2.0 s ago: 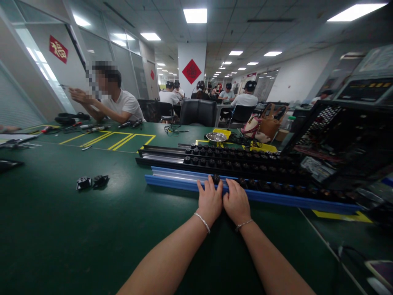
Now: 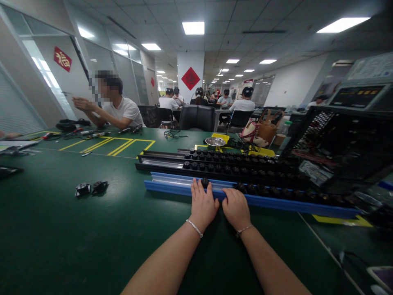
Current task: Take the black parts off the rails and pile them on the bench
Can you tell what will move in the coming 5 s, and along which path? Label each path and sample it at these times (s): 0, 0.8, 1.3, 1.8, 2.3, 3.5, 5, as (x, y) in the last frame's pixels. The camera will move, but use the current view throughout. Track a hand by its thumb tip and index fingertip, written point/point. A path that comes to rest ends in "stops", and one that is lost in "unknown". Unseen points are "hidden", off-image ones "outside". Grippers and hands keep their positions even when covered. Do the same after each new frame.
black plastic part: (205, 183) (201, 182) (201, 182) (197, 181) (196, 181) (193, 181) (184, 178)
left hand: (218, 200)/(209, 183) (213, 198)/(205, 182) (212, 196)/(205, 182) (208, 193)/(202, 181) (205, 190)/(201, 182) (204, 188)/(199, 179) (192, 183)/(189, 177)

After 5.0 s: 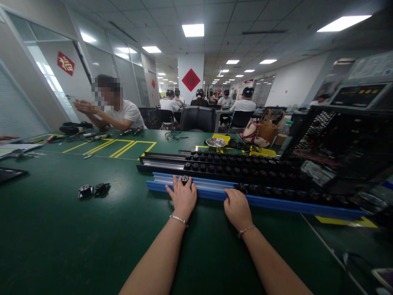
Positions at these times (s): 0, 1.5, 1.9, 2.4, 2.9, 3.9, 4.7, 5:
black plastic part: (185, 179) (171, 178) (166, 178) (162, 178) (158, 178) (151, 179) (138, 178) (122, 181)
left hand: (193, 185)/(190, 178) (177, 181)/(178, 176) (172, 181)/(172, 176) (168, 180)/(168, 176) (164, 180)/(164, 175) (156, 179)/(158, 176) (143, 179)/(146, 176) (128, 182)/(130, 180)

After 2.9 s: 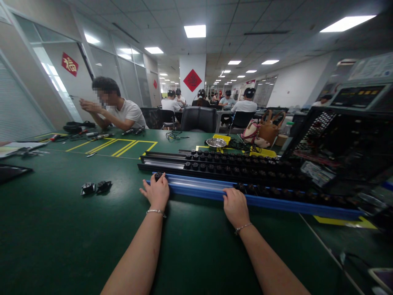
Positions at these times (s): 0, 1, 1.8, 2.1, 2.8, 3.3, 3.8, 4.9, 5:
black plastic part: (158, 176) (151, 177) (139, 176) (123, 179) (104, 185) (107, 185) stops
black plastic part: (241, 188) (241, 188) (241, 188) (241, 188) (241, 188) (238, 187) (234, 187) (225, 187) (224, 187)
left hand: (164, 179)/(164, 174) (156, 178)/(158, 175) (143, 177)/(147, 174) (129, 181)/(131, 178) (113, 186)/(111, 183) (186, 184)/(187, 172) (211, 198)/(213, 184) (212, 205)/(218, 191) (212, 205)/(219, 192)
right hand: (225, 196)/(222, 192) (225, 196)/(222, 192) (226, 196)/(222, 193) (225, 196)/(223, 193) (226, 197)/(223, 191) (236, 195)/(234, 184) (232, 196)/(230, 187) (228, 197)/(224, 186) (228, 198)/(224, 186)

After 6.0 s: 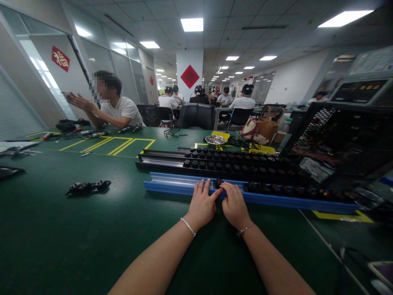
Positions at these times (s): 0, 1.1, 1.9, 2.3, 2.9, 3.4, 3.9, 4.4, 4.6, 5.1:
black plastic part: (219, 184) (210, 182) (202, 181) (199, 181) (196, 181) (192, 179) (190, 179) (186, 179) (184, 179) (182, 178)
left hand: (213, 204)/(222, 188) (215, 198)/(215, 183) (208, 199)/(207, 181) (205, 197)/(204, 181) (211, 191)/(202, 179) (208, 189)/(198, 178) (203, 187)/(195, 178) (197, 184)/(192, 177) (193, 183)/(189, 177) (188, 182)/(187, 177)

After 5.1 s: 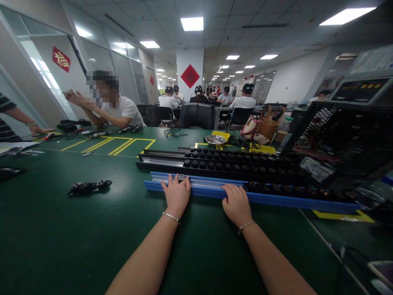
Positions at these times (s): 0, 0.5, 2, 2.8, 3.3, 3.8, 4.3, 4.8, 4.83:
black plastic part: (182, 178) (177, 177) (151, 176) (147, 174) (147, 174) stops
left hand: (188, 182)/(187, 177) (183, 180)/(183, 176) (158, 177)/(159, 173) (153, 174)/(154, 172) (153, 172)/(152, 173) (153, 172)/(153, 173) (153, 171)/(152, 172) (149, 173)/(151, 173) (149, 173)/(151, 173)

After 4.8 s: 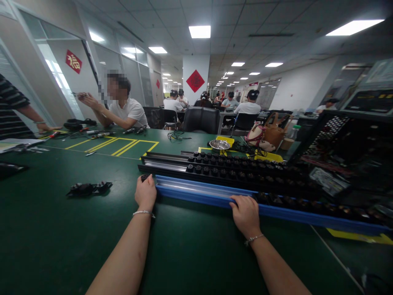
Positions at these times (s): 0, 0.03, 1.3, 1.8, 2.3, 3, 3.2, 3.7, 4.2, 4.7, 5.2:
black plastic part: (146, 177) (145, 177) (117, 185) (110, 186) (114, 188) stops
black plastic part: (263, 197) (263, 197) (263, 197) (263, 197) (263, 197) (257, 196) (255, 195) (251, 195) (248, 195) (247, 195) (245, 196)
left hand: (151, 177)/(152, 176) (151, 176)/(152, 177) (129, 184)/(125, 182) (121, 183)/(119, 183) (192, 185)/(190, 174) (217, 194)/(215, 184) stops
right hand: (232, 202)/(229, 199) (232, 201)/(229, 199) (232, 202)/(229, 198) (234, 203)/(229, 198) (238, 200)/(233, 196) (249, 198)/(253, 189) (248, 198)/(252, 189) (247, 199)/(248, 190) (246, 199)/(246, 189) (245, 199)/(245, 190) (244, 200)/(243, 192)

